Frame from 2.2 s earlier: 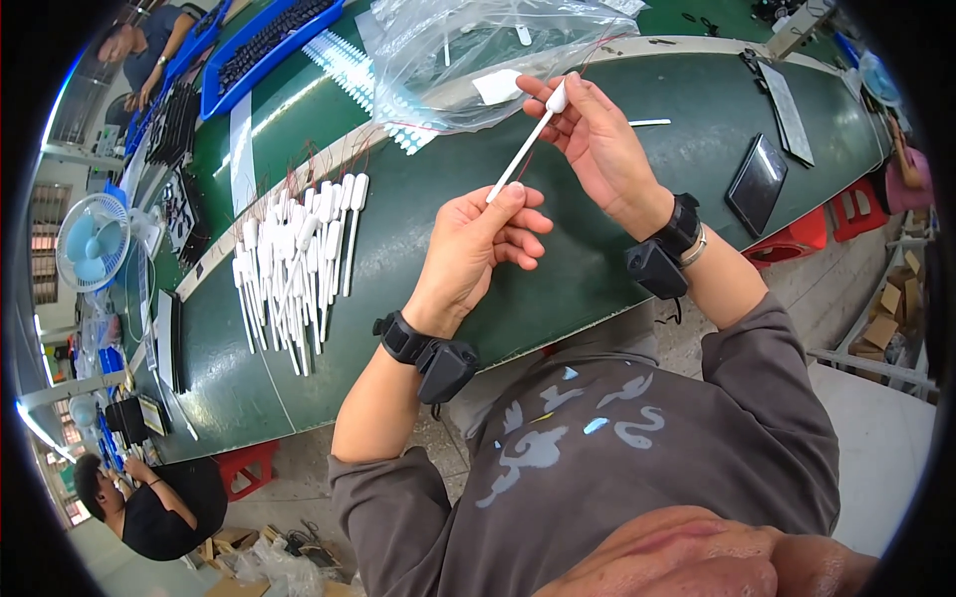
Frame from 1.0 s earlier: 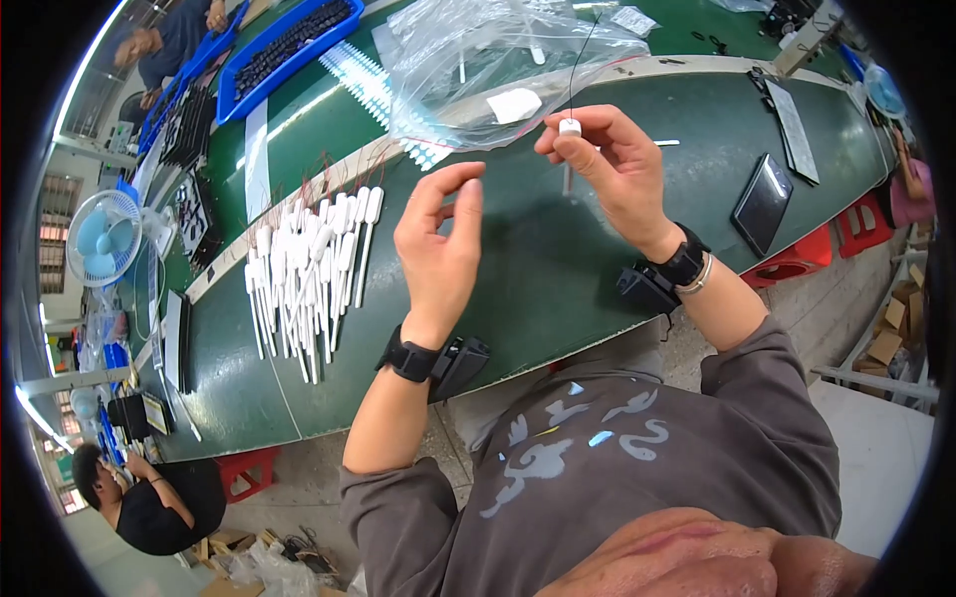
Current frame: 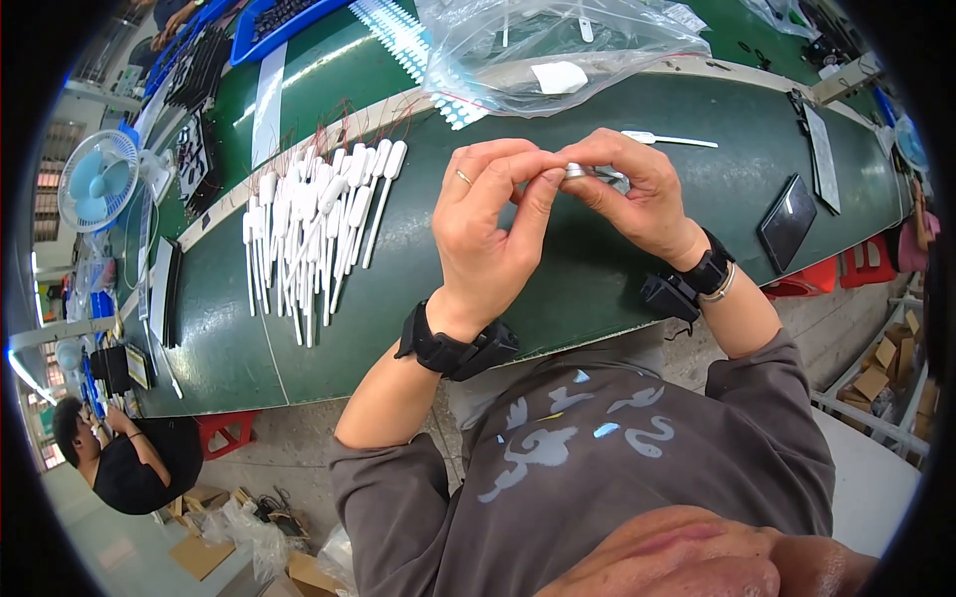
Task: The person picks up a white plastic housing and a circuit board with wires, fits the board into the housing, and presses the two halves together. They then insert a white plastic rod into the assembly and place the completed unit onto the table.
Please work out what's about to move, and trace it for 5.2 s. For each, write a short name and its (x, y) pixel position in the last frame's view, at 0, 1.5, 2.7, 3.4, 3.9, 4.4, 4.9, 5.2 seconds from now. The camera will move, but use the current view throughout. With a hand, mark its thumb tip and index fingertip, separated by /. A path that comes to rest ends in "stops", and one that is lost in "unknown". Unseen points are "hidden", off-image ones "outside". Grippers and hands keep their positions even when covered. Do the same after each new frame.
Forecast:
white plastic housing with long stem and wires: (583, 172) (579, 199) (597, 155) (587, 173) (595, 140) (588, 156) (583, 165) (583, 173)
left hand: (550, 177)/(552, 161) (541, 167)/(558, 185) (531, 165)/(530, 130) (543, 178)/(552, 166) (504, 143)/(499, 109) (563, 179)/(553, 144) (565, 175)/(562, 161) (564, 175)/(561, 170)
right hand: (564, 187)/(557, 159) (567, 218)/(561, 195) (579, 167)/(570, 147) (576, 186)/(566, 169) (587, 160)/(569, 133) (582, 174)/(573, 131) (582, 188)/(571, 151) (583, 196)/(570, 159)

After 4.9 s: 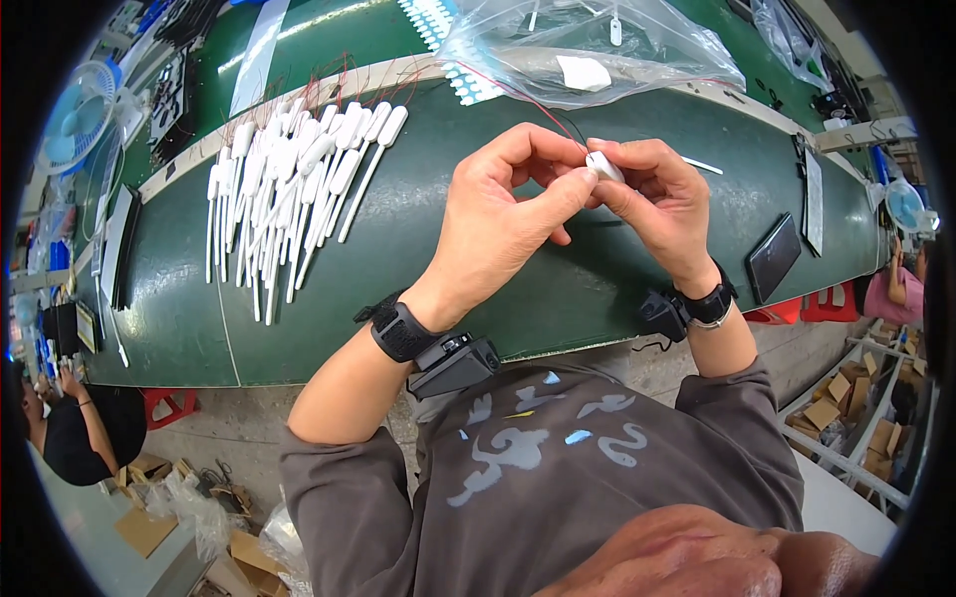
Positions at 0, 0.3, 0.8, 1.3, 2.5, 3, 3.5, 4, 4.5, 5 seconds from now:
white plastic housing with long stem and wires: (605, 169) (605, 177) (606, 183) (602, 186) (595, 178) (600, 154) (622, 111) (593, 114) (598, 130) (580, 180)
left hand: (590, 177)/(585, 160) (591, 177)/(584, 169) (589, 190)/(582, 179) (584, 192)/(580, 179) (575, 175)/(574, 178) (580, 158)/(578, 151) (595, 153)/(600, 160) (559, 145)/(557, 144) (559, 160)/(555, 153) (557, 189)/(551, 183)
right hand: (596, 192)/(593, 151) (595, 200)/(591, 160) (595, 203)/(592, 165) (592, 204)/(592, 172) (592, 191)/(588, 159) (607, 168)/(588, 149) (655, 92)/(619, 74) (635, 95)/(608, 91) (659, 87)/(624, 74) (593, 177)/(566, 154)

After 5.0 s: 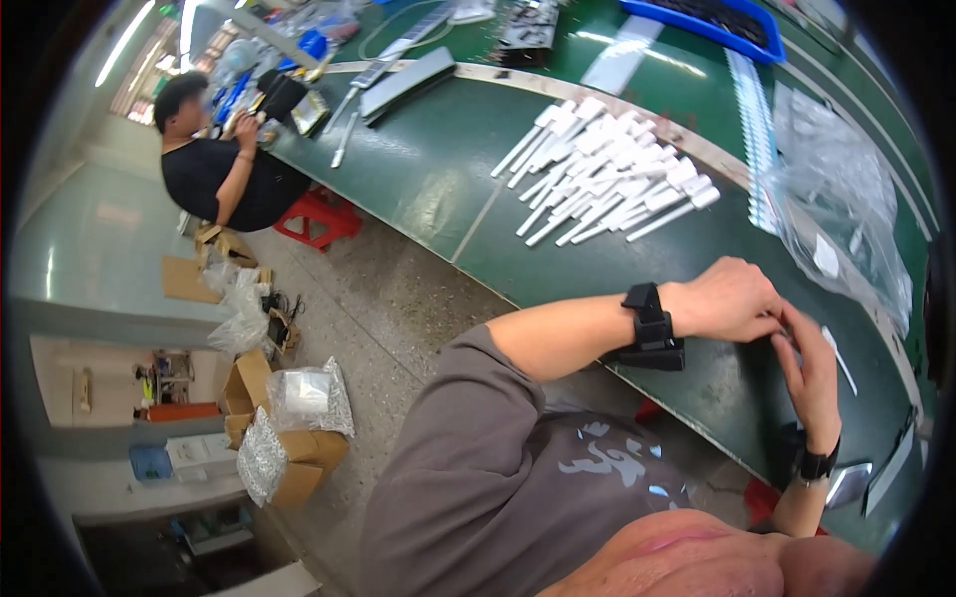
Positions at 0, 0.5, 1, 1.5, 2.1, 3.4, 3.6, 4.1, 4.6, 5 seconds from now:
white plastic housing with long stem and wires: (786, 331) (797, 307) (804, 302) (807, 298) (798, 299) (781, 313) (779, 312) (792, 306) (798, 305) (800, 308)
left hand: (770, 326)/(767, 319) (789, 296)/(790, 293) (792, 263)/(790, 259) (787, 261)/(777, 269) (777, 253)/(774, 253) (761, 294)/(766, 291) (756, 285)/(764, 275) (768, 274)/(780, 233) (767, 270)/(793, 243) (768, 277)/(778, 267)
right hand: (794, 335)/(790, 307) (807, 327)/(797, 330) (809, 318)/(794, 321) (814, 318)/(806, 317) (802, 317)/(799, 316) (793, 330)/(790, 319) (794, 329)/(791, 319) (802, 321)/(794, 314) (807, 319)/(796, 314) (807, 323)/(797, 323)

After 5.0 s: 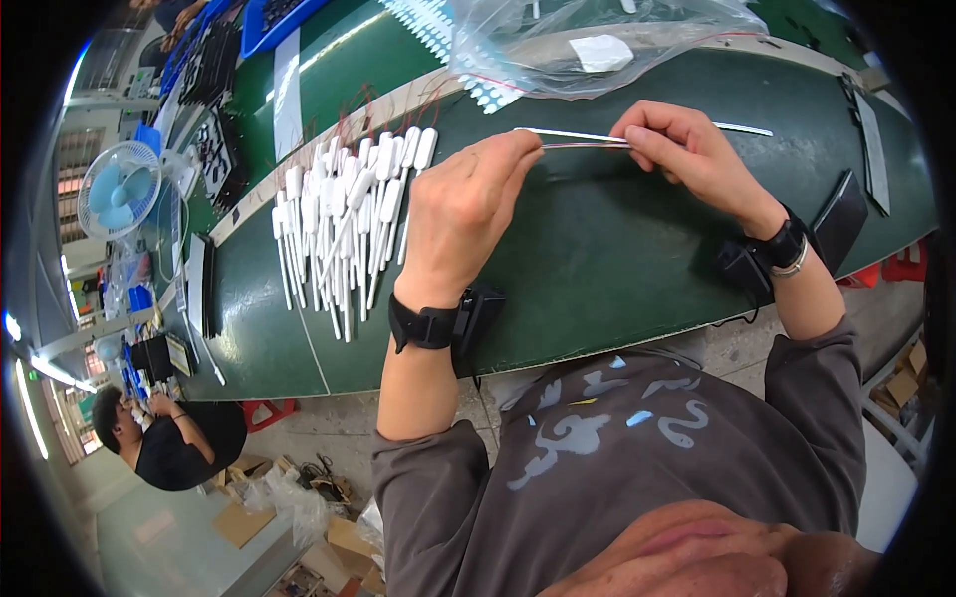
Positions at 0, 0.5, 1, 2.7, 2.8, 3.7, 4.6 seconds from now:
white plastic housing with long stem and wires: (605, 139) (611, 138) (603, 140) (594, 144) (595, 145) (600, 168) (603, 168)
left hand: (534, 156)/(531, 139) (533, 147)/(529, 143) (526, 137)/(527, 134) (507, 135)/(494, 94) (508, 134)/(494, 94) (573, 179)/(568, 162) (582, 188)/(564, 177)
right hand: (631, 141)/(623, 149) (636, 152)/(630, 142) (634, 153)/(628, 141) (620, 161)/(618, 157) (621, 161)/(619, 156) (625, 173)/(622, 158) (625, 178)/(617, 161)

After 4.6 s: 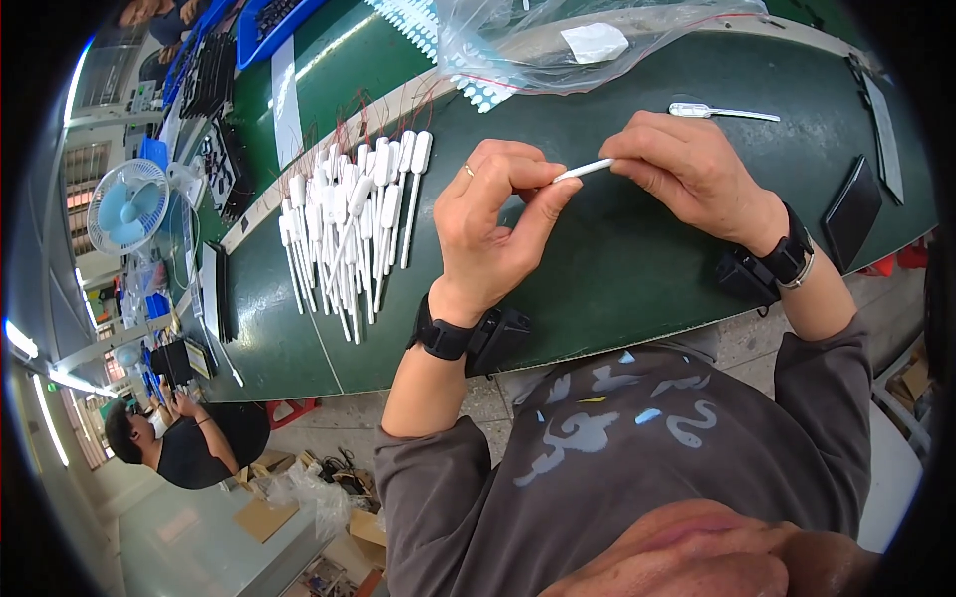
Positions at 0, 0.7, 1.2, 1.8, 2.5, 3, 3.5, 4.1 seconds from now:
white plastic housing with long stem and wires: (596, 166) (589, 175) (591, 117) (604, 169) (607, 167) (617, 103) (619, 103) (605, 105)
left hand: (575, 187)/(554, 178) (571, 177)/(559, 168) (517, 141)/(507, 128) (583, 185)/(572, 172) (576, 184)/(559, 178) (591, 171)/(564, 158) (594, 181)/(572, 179) (598, 184)/(578, 188)
right hand: (620, 174)/(611, 157) (618, 172)/(603, 149) (631, 128)/(614, 113) (616, 181)/(599, 154) (616, 181)/(604, 160) (606, 155)/(572, 134) (613, 155)/(575, 133) (608, 153)/(575, 144)

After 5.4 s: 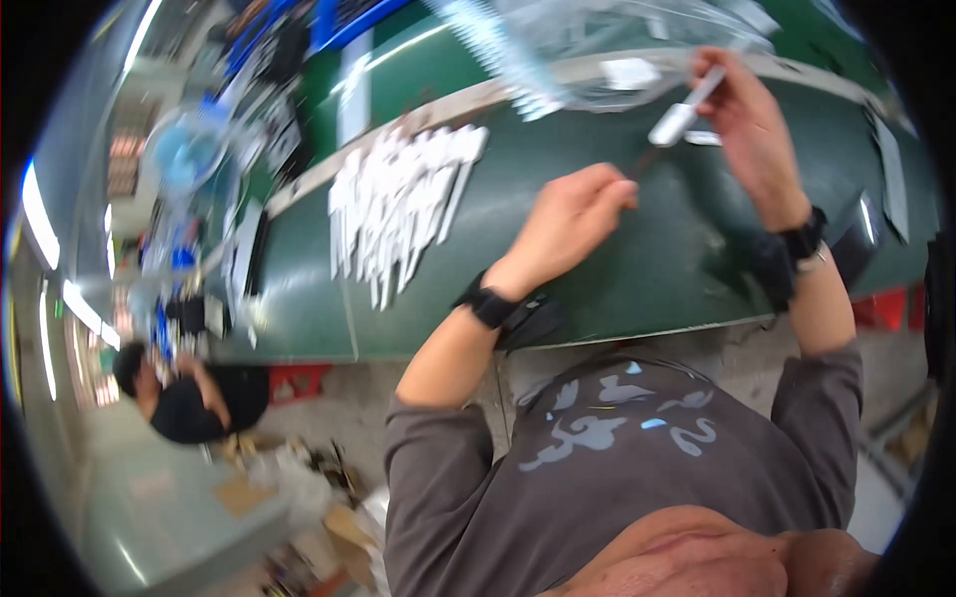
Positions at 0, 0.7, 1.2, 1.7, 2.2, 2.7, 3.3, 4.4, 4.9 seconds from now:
white plastic housing with long stem and wires: (689, 104) (591, 258) (384, 215) (347, 204) (340, 216) (334, 227) stops
left hand: (628, 185)/(627, 206) (575, 223)/(603, 248) (391, 212)/(380, 208) (364, 202)/(354, 206) (377, 208)/(330, 210) (423, 201)/(356, 190) unknown
right hand: (735, 66)/(699, 55) (615, 271)/(577, 283) (621, 194)/(597, 184) (617, 188)/(600, 185) (617, 193)/(603, 189) (611, 186)/(596, 181) unknown

